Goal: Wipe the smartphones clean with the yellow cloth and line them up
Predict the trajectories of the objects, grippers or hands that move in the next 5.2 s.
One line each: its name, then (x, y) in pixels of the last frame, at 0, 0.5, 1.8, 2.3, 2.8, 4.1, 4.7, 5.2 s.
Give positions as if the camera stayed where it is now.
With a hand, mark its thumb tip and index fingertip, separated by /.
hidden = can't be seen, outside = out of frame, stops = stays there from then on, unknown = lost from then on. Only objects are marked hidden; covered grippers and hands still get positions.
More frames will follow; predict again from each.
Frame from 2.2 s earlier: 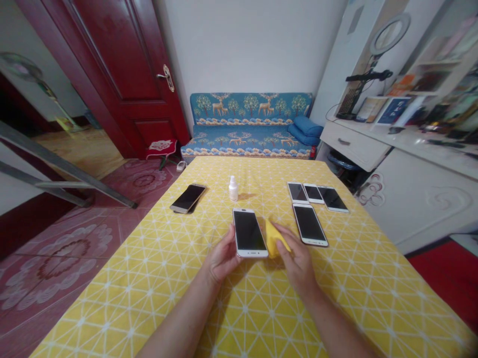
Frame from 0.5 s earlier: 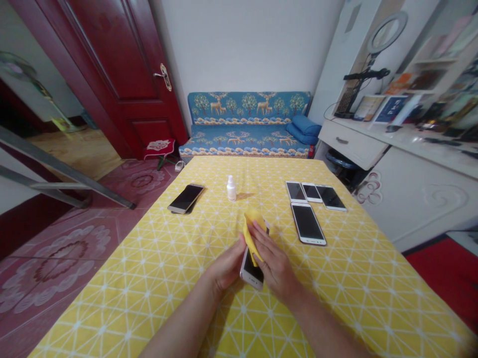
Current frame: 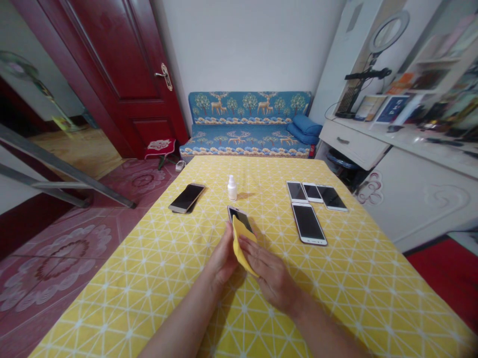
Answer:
yellow cloth: (242, 245) (254, 236) (281, 225) (254, 227) (228, 251) (260, 241) stops
white smartphone with pink back: (240, 229) (240, 228) (245, 243) (247, 259) hidden (340, 219) (352, 228) (364, 228)
left hand: (232, 222)/(251, 227) (232, 224)/(241, 218) (241, 229)/(269, 237) (248, 232)/(267, 239) unknown
right hand: (255, 268)/(241, 249) (264, 258)/(256, 236) (285, 233)/(279, 223) (257, 251)/(250, 228) (248, 275)/(223, 263) (354, 241)/(357, 241) (361, 244)/(369, 244) (373, 243)/(381, 246)

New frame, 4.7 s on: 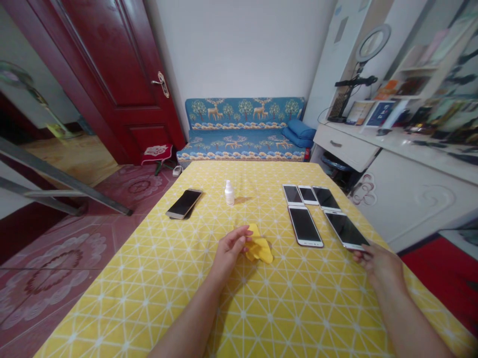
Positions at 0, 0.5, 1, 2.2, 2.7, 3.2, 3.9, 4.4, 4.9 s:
yellow cloth: (258, 246) (258, 246) (258, 246) (258, 246) (245, 236) (245, 237) (246, 234) (273, 232) (236, 245)
white smartphone with pink back: (347, 230) (358, 228) hidden (326, 225) stops
gold smartphone: (184, 203) (184, 203) (184, 203) (184, 203) (184, 203) (187, 201) (212, 206) (241, 230) (241, 230)
left hand: (247, 237)/(249, 228) (246, 235)/(247, 228) (246, 235)/(247, 230) (243, 234)/(243, 229) (201, 220)/(199, 210) (193, 209)/(176, 192) (216, 214)/(217, 212) (237, 230)/(247, 227) (234, 231)/(253, 242)
right hand: (356, 244)/(363, 244) (367, 243)/(375, 246) unknown

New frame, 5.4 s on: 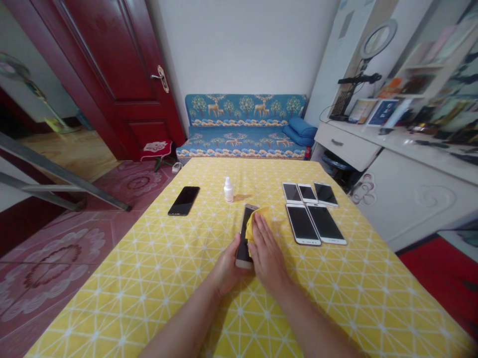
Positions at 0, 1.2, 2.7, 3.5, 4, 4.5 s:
yellow cloth: (255, 223) (236, 245) (283, 232) (238, 244) (230, 253) (249, 225)
gold smartphone: (247, 238) (244, 226) (259, 262) (226, 223) (222, 233) (243, 260)
left hand: (242, 234)/(256, 233) (240, 236)/(255, 241) (253, 248)/(261, 250) (235, 237)/(232, 231) (215, 229)/(235, 223) (239, 235)/(255, 236)
right hand: (251, 242)/(252, 218) (244, 268)/(224, 256) (287, 231)/(281, 234) (247, 262)/(238, 244) (236, 269)/(221, 265) (243, 255)/(242, 227)

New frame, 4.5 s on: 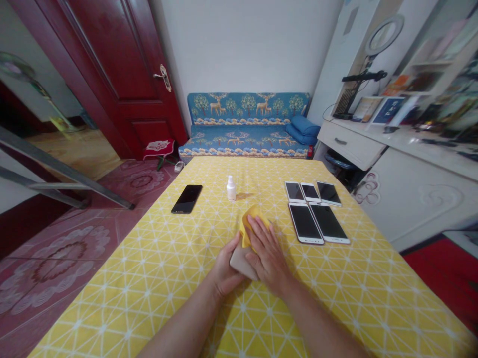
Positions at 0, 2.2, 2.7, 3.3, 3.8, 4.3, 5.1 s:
yellow cloth: (252, 224) (251, 250) (251, 250) (251, 250) (251, 250) (241, 241) (240, 240)
gold smartphone: (246, 258) (363, 197) (357, 195) (353, 226) stops
left hand: (242, 233)/(258, 234) (249, 234)/(249, 225) (249, 232)/(250, 226) (248, 233)/(250, 228) (247, 232)/(249, 226) (222, 223)/(224, 216) (201, 210)/(184, 196)
right hand: (245, 253)/(245, 226) (374, 204)/(375, 201) (371, 202)/(373, 197) (368, 234)/(368, 230) (313, 230)/(313, 219) (245, 256)/(236, 243) (244, 256)/(237, 243)

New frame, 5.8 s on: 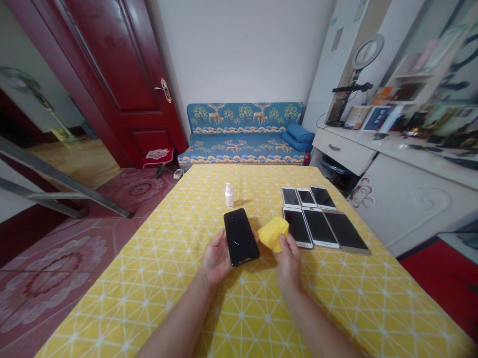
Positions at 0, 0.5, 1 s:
yellow cloth: (273, 234) (237, 251) (234, 248)
black smartphone: (240, 236) (239, 229) (248, 225)
left hand: (228, 227)/(244, 227) (230, 232)/(250, 241) (238, 241)/(251, 237)
right hand: (281, 234)/(276, 230) (235, 280)/(223, 260) (237, 262)/(235, 234)

